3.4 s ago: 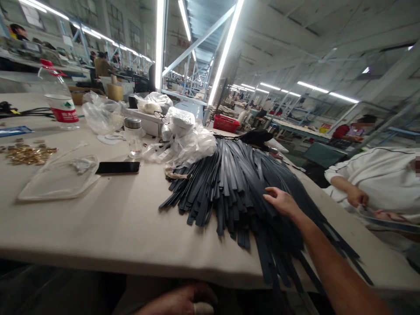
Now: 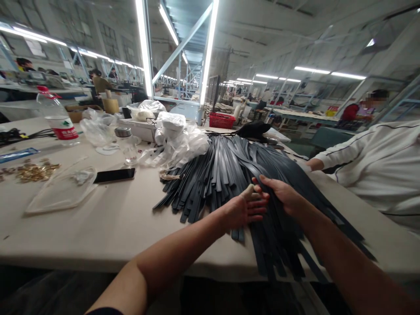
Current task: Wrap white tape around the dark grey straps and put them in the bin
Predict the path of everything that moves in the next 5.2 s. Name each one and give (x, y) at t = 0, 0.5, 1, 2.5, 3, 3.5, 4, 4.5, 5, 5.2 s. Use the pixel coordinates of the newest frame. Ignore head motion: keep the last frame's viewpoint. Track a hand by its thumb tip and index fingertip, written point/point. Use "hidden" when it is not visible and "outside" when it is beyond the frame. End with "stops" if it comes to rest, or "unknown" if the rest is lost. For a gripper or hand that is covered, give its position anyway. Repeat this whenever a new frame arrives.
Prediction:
bunch of dark grey straps: (256, 178) (246, 219) (203, 250) hidden hidden (209, 217) (183, 212) (171, 208) (171, 204) (191, 205)
translucent white plastic strip: hidden hidden hidden hidden (152, 160) (151, 175) (151, 202) (154, 208) (155, 211) (154, 215)
left hand: (253, 185)/(264, 198) (240, 177)/(243, 178) (199, 228)/(206, 229) (153, 205)/(160, 206) (159, 159)/(156, 159) (154, 173)/(153, 177) (165, 235)/(168, 220) (172, 259)/(174, 266) (175, 270)/(177, 274) (164, 247)/(167, 253)

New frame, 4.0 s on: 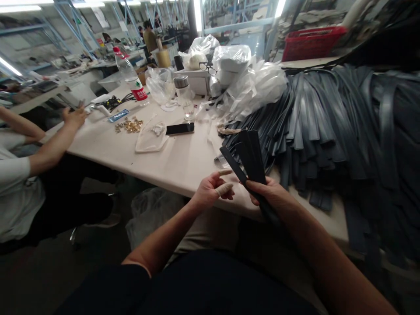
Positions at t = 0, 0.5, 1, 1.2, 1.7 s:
bunch of dark grey straps: (253, 166) (241, 160) (241, 156) (266, 160) (288, 214)
translucent white plastic strip: (218, 153) (221, 159) (222, 162) (222, 164) (220, 159)
left hand: (235, 184)/(233, 172) (242, 205)/(242, 210) (246, 214)/(245, 217) (236, 193)/(235, 199) (229, 176)/(230, 185)
right hand: (244, 181)/(240, 184) (231, 180)/(233, 179) (232, 176)/(234, 175) (251, 174)/(251, 176) (264, 231)/(271, 237)

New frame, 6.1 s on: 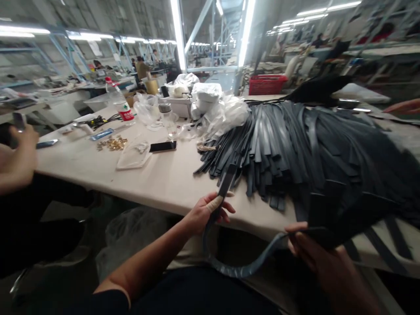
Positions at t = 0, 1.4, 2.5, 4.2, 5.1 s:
bunch of dark grey straps: (331, 223) (336, 234) hidden (366, 239) hidden
translucent white plastic strip: (230, 270) (245, 267) outside hidden hidden
left hand: (223, 198)/(231, 197) (288, 259)/(280, 250) (261, 247)/(262, 253) (262, 264)/(265, 252) (218, 163)/(218, 170)

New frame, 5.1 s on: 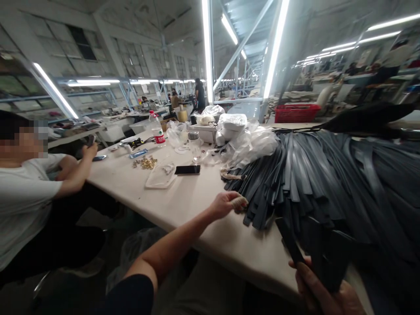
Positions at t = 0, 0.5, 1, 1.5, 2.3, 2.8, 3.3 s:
bunch of dark grey straps: hidden hidden (322, 258) (255, 221) (249, 216) (301, 246) (298, 274)
translucent white plastic strip: hidden (213, 161) (226, 169) (217, 193) (219, 201) (220, 209) (222, 214)
dark grey strap: hidden hidden (290, 245) (235, 220) (230, 217) (266, 240) (261, 261)
left hand: (245, 197)/(245, 204) (222, 169)/(219, 165) (220, 180)/(219, 184) (226, 236)/(223, 240) (249, 256)/(248, 262) (239, 233)/(238, 241) (244, 238)/(244, 245)

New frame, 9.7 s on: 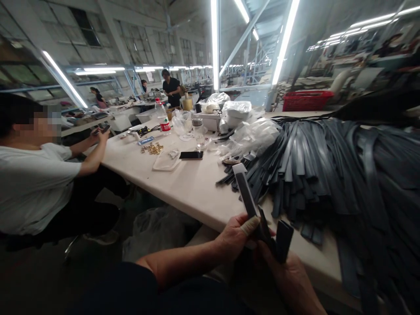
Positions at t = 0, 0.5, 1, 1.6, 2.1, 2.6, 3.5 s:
bunch of dark grey straps: (281, 242) (278, 248) (273, 246) (265, 242) (258, 242) (251, 242) hidden
translucent white plastic strip: (245, 192) (240, 194) (241, 200) (242, 216) (239, 217) (224, 209) (205, 198)
dark grey strap: (248, 201) (244, 202) (244, 209) (242, 216) (239, 217) (226, 209) (201, 193)
left hand: (255, 214)/(263, 219) (252, 213)/(256, 215) (255, 224)/(258, 233) (245, 207)/(248, 206) (236, 204)/(248, 212) (222, 189)/(230, 198) (187, 158)/(193, 166)
right hand: (258, 243)/(256, 258) (257, 239)/(257, 259) (252, 241)/(252, 257) (250, 236)/(253, 255) unknown

